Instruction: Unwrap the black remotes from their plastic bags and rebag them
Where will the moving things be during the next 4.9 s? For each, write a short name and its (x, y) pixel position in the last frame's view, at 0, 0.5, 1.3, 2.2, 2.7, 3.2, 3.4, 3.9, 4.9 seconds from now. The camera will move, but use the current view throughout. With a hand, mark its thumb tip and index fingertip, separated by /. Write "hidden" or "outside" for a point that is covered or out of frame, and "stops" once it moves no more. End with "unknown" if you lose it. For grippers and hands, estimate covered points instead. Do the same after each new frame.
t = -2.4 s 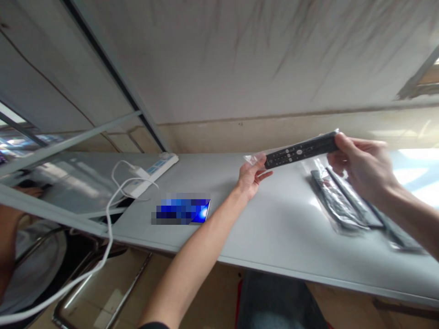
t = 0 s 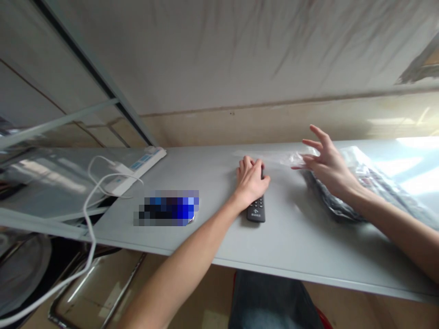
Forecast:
black remote control: (329, 195) (329, 195) (329, 195) (329, 195) (329, 195) (329, 195) (329, 195) (361, 181) (274, 152)
clear plastic bag: (277, 156) (267, 164) stops
clear plastic bag: (328, 192) (328, 192) (328, 192) (328, 192) (328, 192) (328, 192) (328, 192) (356, 174) (262, 151)
left hand: (265, 177)/(265, 170) (269, 177)/(269, 156) (265, 176)/(258, 163) (265, 177)/(264, 162) (265, 177)/(262, 165) (268, 178)/(265, 168) (269, 179)/(270, 170) (270, 179)/(272, 172) (265, 149)/(265, 140)

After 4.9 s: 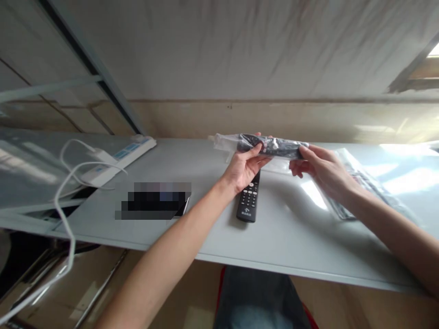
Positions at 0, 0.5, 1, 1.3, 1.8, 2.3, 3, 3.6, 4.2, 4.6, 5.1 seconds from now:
black remote control: (273, 147) (297, 104) (242, 135) (235, 135) (241, 145) (248, 142) (257, 143) (238, 173) (243, 191) (244, 195) (244, 195)
clear plastic bag: (261, 146) (287, 115) (364, 44) (276, 154) (269, 159) stops
left hand: (263, 144)/(262, 136) (267, 146)/(264, 140) (254, 135)/(248, 143) (241, 128)/(236, 143) (244, 137)/(242, 144) (250, 131)/(247, 148) (255, 136)/(247, 140) (251, 165)/(237, 145) (253, 172)/(250, 160) (258, 152)/(266, 153) (236, 156)/(251, 146)
right hand: (298, 145)/(290, 155) (344, 34)/(317, 70) outside/(389, 48) (308, 147)/(322, 141) (293, 158)/(289, 140) (273, 169)/(265, 163) (275, 172)/(270, 158) (273, 175)/(265, 164) (273, 175)/(266, 163) (277, 173)/(281, 146) (276, 174)/(273, 150)

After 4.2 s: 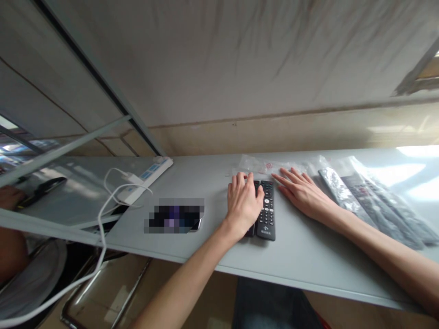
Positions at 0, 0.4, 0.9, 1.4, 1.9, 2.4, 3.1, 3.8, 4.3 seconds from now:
left hand: (259, 186)/(256, 175) (263, 167)/(270, 167) (243, 171)/(256, 161) (256, 178)/(272, 165) (255, 174)/(267, 174) (253, 173)/(264, 172) (257, 175)/(266, 176) stops
right hand: (279, 187)/(272, 174) (283, 185)/(285, 159) (282, 186)/(277, 163) (279, 192)/(267, 170) (279, 192)/(268, 175) (278, 192)/(268, 179) (278, 192)/(268, 182) stops

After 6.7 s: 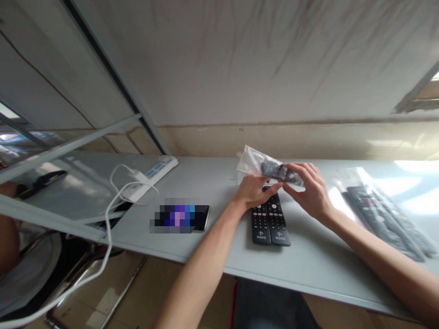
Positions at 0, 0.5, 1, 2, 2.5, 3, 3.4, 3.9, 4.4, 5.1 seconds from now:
black remote control: (283, 174) (274, 170) (277, 168) (284, 150) (272, 160) (250, 157) (242, 165) (243, 165) (243, 166) (233, 164)
clear plastic bag: (272, 169) (266, 168) (270, 164) (283, 150) (291, 156) (297, 161) (282, 170) stops
left hand: (281, 184)/(277, 183) (269, 165)/(262, 178) (264, 160)/(264, 171) (254, 156)/(253, 161) (259, 158)/(257, 162) (254, 163)/(250, 160) (248, 162)/(244, 158) (247, 162)/(244, 158) (248, 164)/(244, 160) (241, 160)/(234, 156)
right hand: (283, 179)/(280, 166) (300, 173)/(311, 153) (302, 168)/(297, 180) (308, 122)/(306, 130) unknown

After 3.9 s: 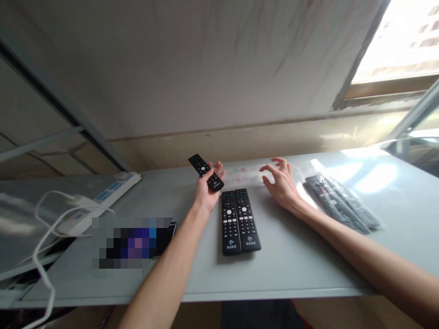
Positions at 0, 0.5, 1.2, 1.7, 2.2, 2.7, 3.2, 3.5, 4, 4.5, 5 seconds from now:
black remote control: (206, 173) (207, 174) (196, 173) (204, 170) (208, 176) (225, 176) (259, 196) (268, 217) (264, 221) stops
left hand: (214, 169)/(211, 165) (216, 171)/(211, 167) (207, 167)/(200, 164) (214, 166)/(209, 161) (216, 173)/(213, 169) (227, 164)/(237, 178) (250, 177)/(249, 202) (248, 191)/(243, 202) (249, 195)/(243, 204) (250, 197)/(244, 206) (254, 197)/(245, 208)
right hand: (263, 175)/(261, 172) (257, 182)/(251, 178) (259, 179)/(247, 174) (254, 180)/(250, 174) (253, 187)/(245, 177) (254, 177)/(247, 172) (254, 177)/(261, 189) (247, 197)/(266, 204) (249, 199)/(275, 214) (257, 200)/(272, 214) (262, 204)/(271, 215)

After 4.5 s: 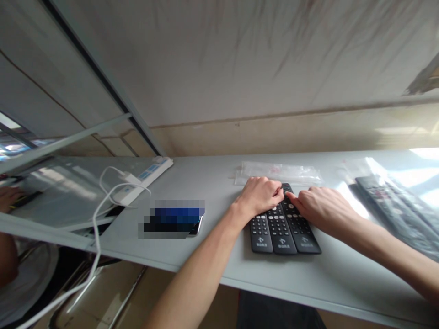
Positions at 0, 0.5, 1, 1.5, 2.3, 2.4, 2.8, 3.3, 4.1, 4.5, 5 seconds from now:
black remote control: (412, 214) (412, 214) (412, 214) (420, 209) (435, 200) outside (318, 159) (281, 173) (279, 163) (278, 152) (274, 136)
clear plastic bag: (407, 208) (407, 208) (407, 208) (413, 202) (424, 191) outside (304, 142) (269, 167) (269, 161) (270, 154) (278, 122)
left hand: (281, 191)/(274, 200) (286, 192)/(275, 202) (286, 197)/(272, 203) (273, 187)/(267, 195) (280, 183)/(274, 196) (282, 180)/(277, 193) (295, 173)/(287, 144) (260, 149)/(260, 164) (253, 150)/(254, 153) (248, 152)/(249, 157) (249, 146)/(258, 147)
right hand: (290, 196)/(307, 213) (295, 201)/(305, 213) (298, 192)/(315, 214) (359, 189)/(359, 173) (401, 171)/(427, 174) (426, 162)/outside (307, 162)/(314, 141) (297, 163)/(299, 154) (311, 154)/(301, 165) (308, 131)/(302, 156) (294, 45)/(295, 82)

